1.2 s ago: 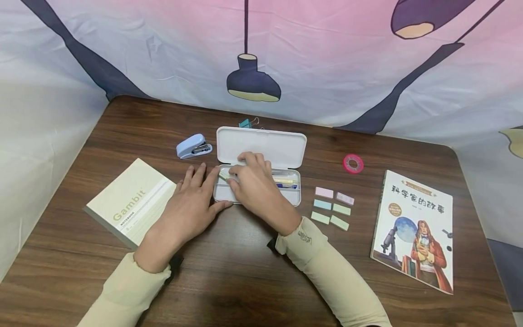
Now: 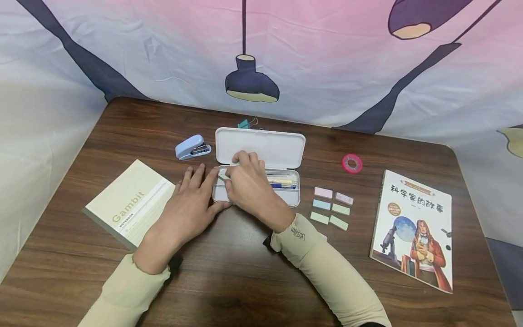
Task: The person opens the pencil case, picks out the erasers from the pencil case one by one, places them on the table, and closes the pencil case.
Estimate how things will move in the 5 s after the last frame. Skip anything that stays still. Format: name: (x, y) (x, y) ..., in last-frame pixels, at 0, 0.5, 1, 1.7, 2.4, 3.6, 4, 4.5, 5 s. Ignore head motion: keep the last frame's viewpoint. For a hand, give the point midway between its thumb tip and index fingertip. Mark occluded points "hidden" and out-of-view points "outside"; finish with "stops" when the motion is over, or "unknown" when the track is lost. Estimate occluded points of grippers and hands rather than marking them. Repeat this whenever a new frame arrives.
pale green eraser: (223, 174) (224, 175) (224, 175) (235, 189) (274, 201) (339, 236) (337, 240) stops
right hand: (219, 180) (219, 178) (220, 181) (231, 193) (270, 204) (335, 240) (333, 245) (334, 248) (326, 239)

